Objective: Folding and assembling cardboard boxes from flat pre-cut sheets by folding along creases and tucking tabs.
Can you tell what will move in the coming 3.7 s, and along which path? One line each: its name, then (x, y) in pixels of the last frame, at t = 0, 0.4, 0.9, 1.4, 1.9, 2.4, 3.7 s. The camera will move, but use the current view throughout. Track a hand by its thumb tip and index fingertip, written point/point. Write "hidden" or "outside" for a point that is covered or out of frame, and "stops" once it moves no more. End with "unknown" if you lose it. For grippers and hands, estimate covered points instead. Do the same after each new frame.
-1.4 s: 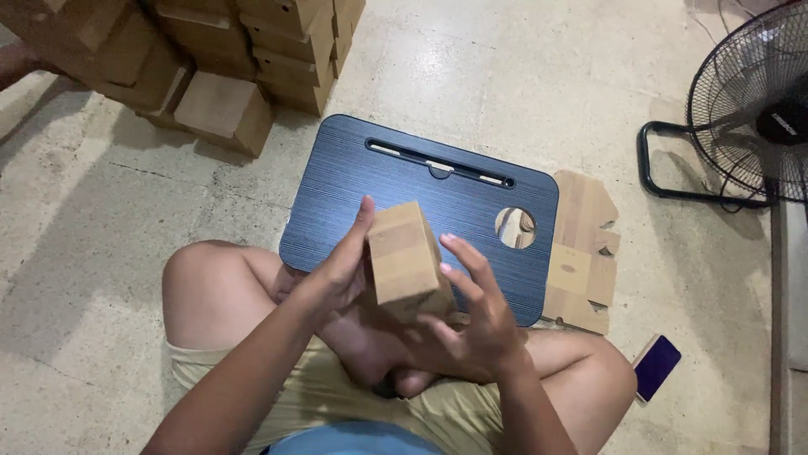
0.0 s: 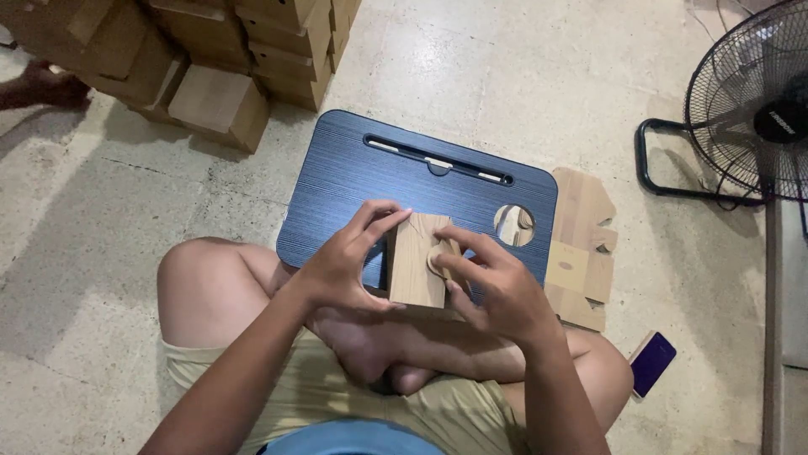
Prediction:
small folded brown cardboard box: (423, 262) (424, 264) (432, 263) (424, 262) (384, 258) (240, 181) (175, 81)
left hand: (398, 310)/(408, 214) (401, 317)/(408, 216) (410, 321)/(412, 211) (418, 318)/(411, 213) (390, 317)/(369, 203) (198, 251)/(208, 161) (265, 203)/(268, 206)
right hand: (450, 282)/(430, 260) (459, 286)/(434, 267) (508, 308)/(478, 215) (478, 317)/(462, 212) (448, 331)/(435, 214) (295, 242)/(297, 175) (329, 178)/(320, 147)

